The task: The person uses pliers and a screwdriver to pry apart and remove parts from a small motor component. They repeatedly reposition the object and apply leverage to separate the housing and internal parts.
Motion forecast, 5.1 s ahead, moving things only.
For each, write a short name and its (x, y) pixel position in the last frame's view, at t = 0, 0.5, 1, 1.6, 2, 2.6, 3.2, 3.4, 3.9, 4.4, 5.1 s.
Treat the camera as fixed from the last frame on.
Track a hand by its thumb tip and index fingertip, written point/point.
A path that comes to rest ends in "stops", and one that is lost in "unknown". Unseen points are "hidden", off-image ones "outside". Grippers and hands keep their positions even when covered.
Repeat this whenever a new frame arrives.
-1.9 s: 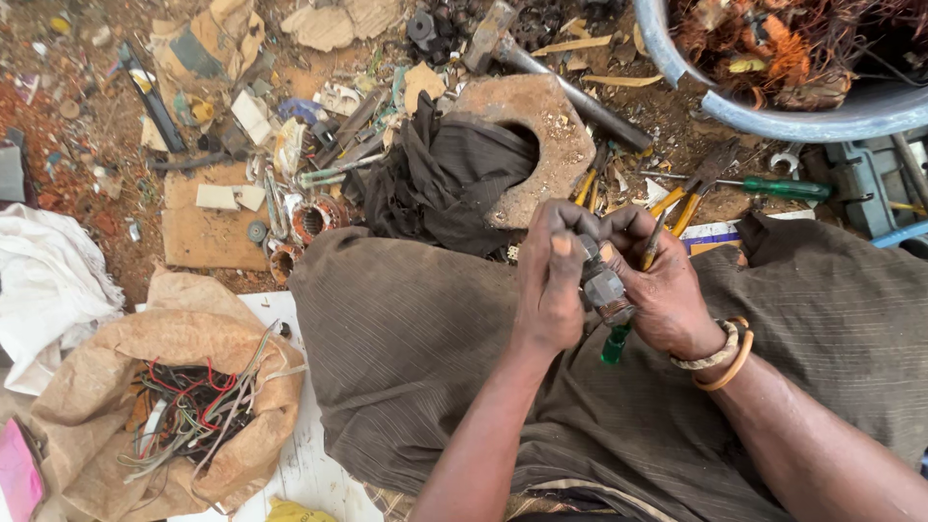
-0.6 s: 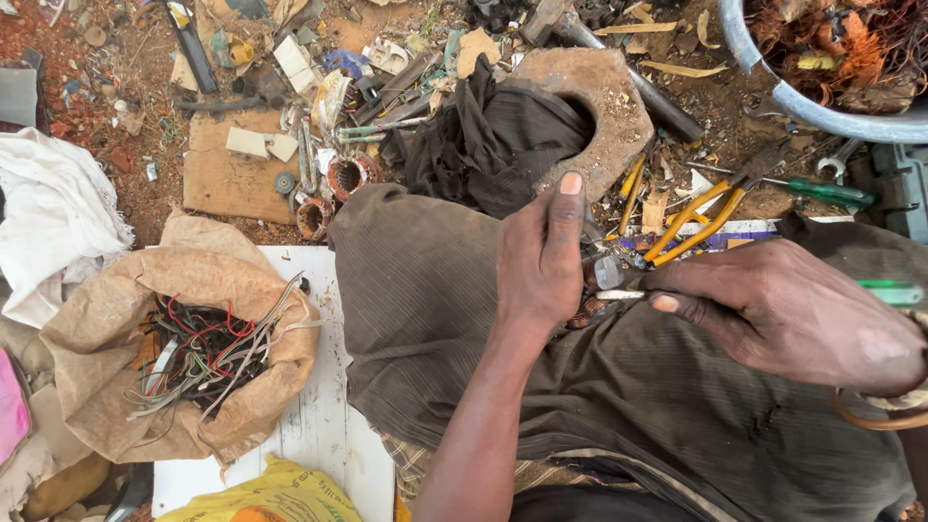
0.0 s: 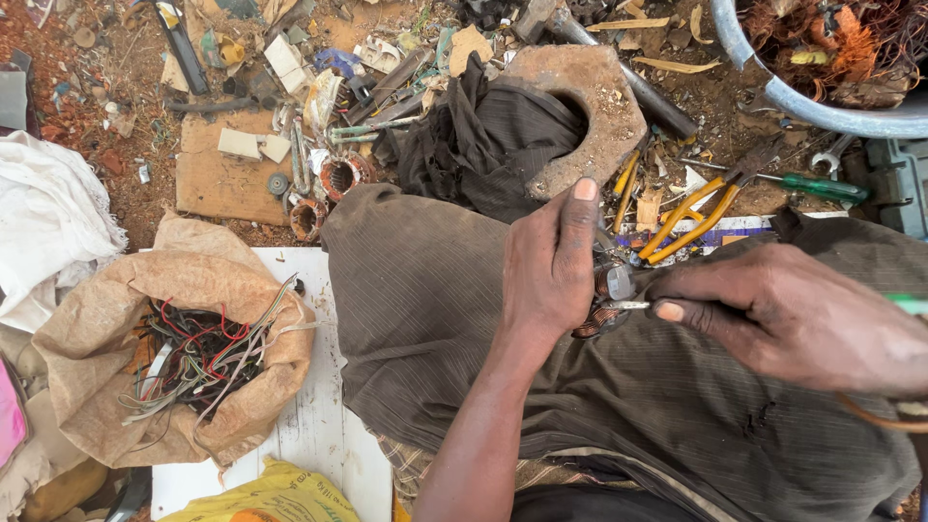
small black motor stator with copper coils: (608, 283) (616, 291) (611, 265) (588, 254) (594, 271) (582, 264) (589, 299) (604, 294) (601, 306) (598, 333) (604, 305)
green-handled screwdriver with yellow shaft: (776, 304) (736, 357) (740, 352) (735, 336) (740, 330) (700, 362) (723, 358) (722, 351) (708, 386) (698, 420) (700, 407)
left hand: (585, 185)/(594, 224) (587, 202)/(596, 234) (575, 188)/(587, 215) (538, 181)/(565, 212) (561, 188)/(585, 229) (527, 206)/(561, 234) (575, 209)/(607, 251) (584, 203)/(618, 248) (577, 222)/(603, 258) (592, 246)/(619, 288) (581, 216)/(618, 253)
right hand: (663, 323)/(645, 300) (659, 336)/(655, 317) (673, 337)/(654, 294) (674, 305)/(672, 276) (665, 324)/(656, 293) (648, 309)/(636, 305) (637, 344)/(642, 315) (634, 331)/(636, 309) (628, 378)/(632, 340) (614, 396)/(631, 372) (632, 371)/(642, 354)

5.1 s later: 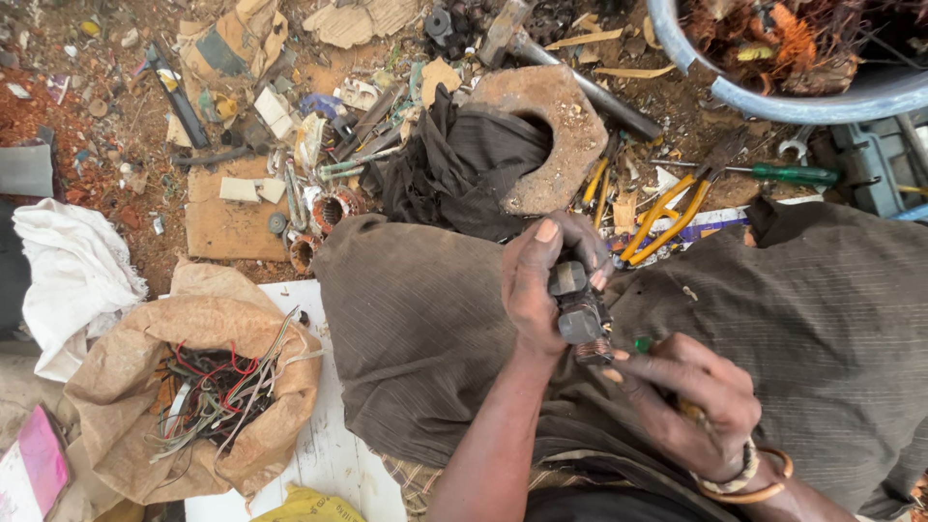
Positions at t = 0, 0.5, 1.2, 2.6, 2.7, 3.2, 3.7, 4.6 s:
small black motor stator with copper coils: (579, 312) (591, 302) (575, 296) (609, 274) (610, 269) (573, 257) (550, 243) (580, 217)
green-handled screwdriver with yellow shaft: (684, 403) (689, 381) (684, 373) (690, 316) (691, 317) (682, 321) (657, 303) (679, 242)
left hand: (542, 230)/(584, 261) (558, 218)/(591, 253) (557, 207)/(589, 243) (559, 213)/(610, 226) (558, 207)/(607, 222) (523, 199)/(572, 217) (486, 199)/(533, 206) (572, 184)/(572, 169)
right hand: (618, 373)/(623, 355) (622, 346)/(631, 333) (610, 349)/(614, 323) (647, 273)/(637, 271) (649, 275)/(638, 270) (646, 323)/(647, 304) (672, 275)/(644, 261) (644, 233)/(615, 213)

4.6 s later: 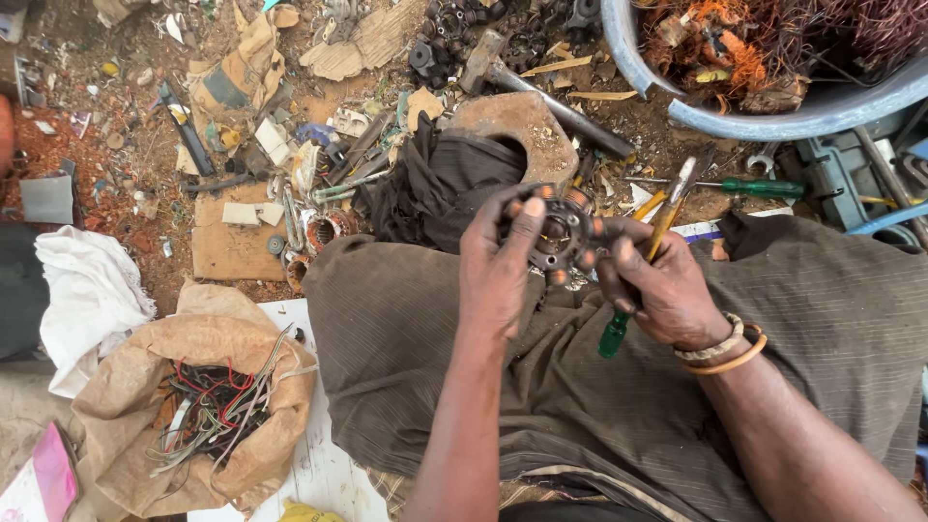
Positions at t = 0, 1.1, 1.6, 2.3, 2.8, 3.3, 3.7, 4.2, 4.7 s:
small black motor stator with copper coils: (552, 233) (569, 248) (562, 249) (535, 258) (540, 269) (546, 231) (574, 224) (598, 219) (582, 221)
green-handled screwdriver with yellow shaft: (650, 255) (638, 272) (639, 274) (641, 279) (655, 296) (650, 250) (680, 239) (683, 264) (680, 244)
left hand: (540, 203)/(543, 188) (555, 209)/(542, 230) (533, 204)/(533, 240) (475, 201)/(515, 230) (486, 201)/(527, 233) (485, 201)/(515, 188) (512, 199)/(553, 193) (578, 226)/(578, 205) (603, 265)/(562, 199)
right hand: (615, 247)/(589, 229) (610, 245)/(584, 266) (605, 248)/(582, 275) (642, 235)/(602, 282) (608, 277)/(607, 261) (618, 233)/(622, 215) (624, 232)/(626, 203) (637, 232)/(629, 206) (628, 219)/(621, 200)

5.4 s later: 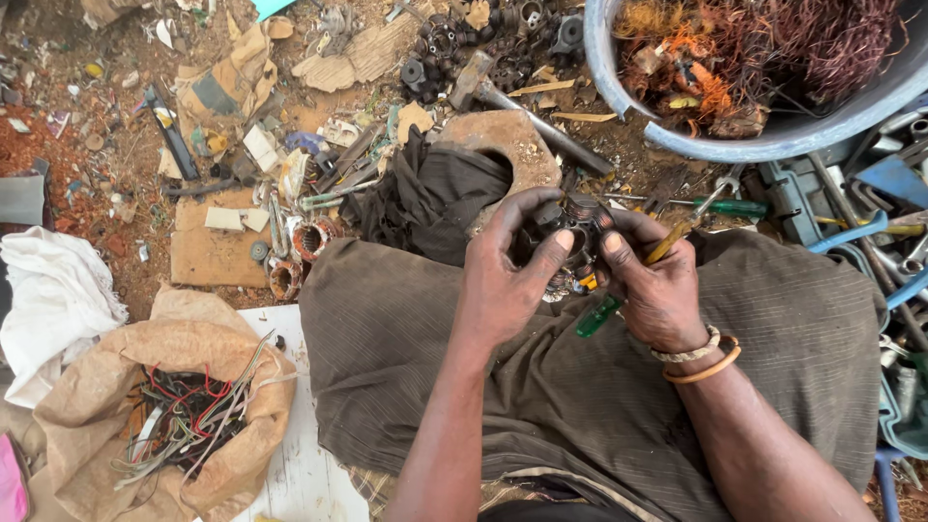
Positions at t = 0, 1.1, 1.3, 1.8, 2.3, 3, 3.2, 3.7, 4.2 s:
small black motor stator with copper coils: (567, 235) (577, 243) (574, 242) (586, 240) (592, 231) (591, 231) (591, 233) (586, 236) (574, 255)
green-handled screwdriver with yellow shaft: (652, 258) (666, 276) (647, 271) (653, 273) (652, 263) (657, 264) (656, 266) (648, 265) (649, 286)
left hand: (567, 235)/(557, 197) (553, 255)/(541, 230) (556, 253)/(545, 230) (578, 256)/(556, 235) (599, 260)/(573, 201) (578, 257)/(561, 209) (578, 257)/(558, 208) (582, 268)/(560, 221) (572, 273)/(556, 223)
right hand: (610, 239)/(601, 221) (592, 271)/(611, 221) (578, 273)/(597, 220) (595, 259)/(606, 224) (616, 244)/(605, 217) (608, 255)/(613, 209) (608, 259)/(616, 206) (600, 258)/(607, 208) (581, 273)/(603, 234)

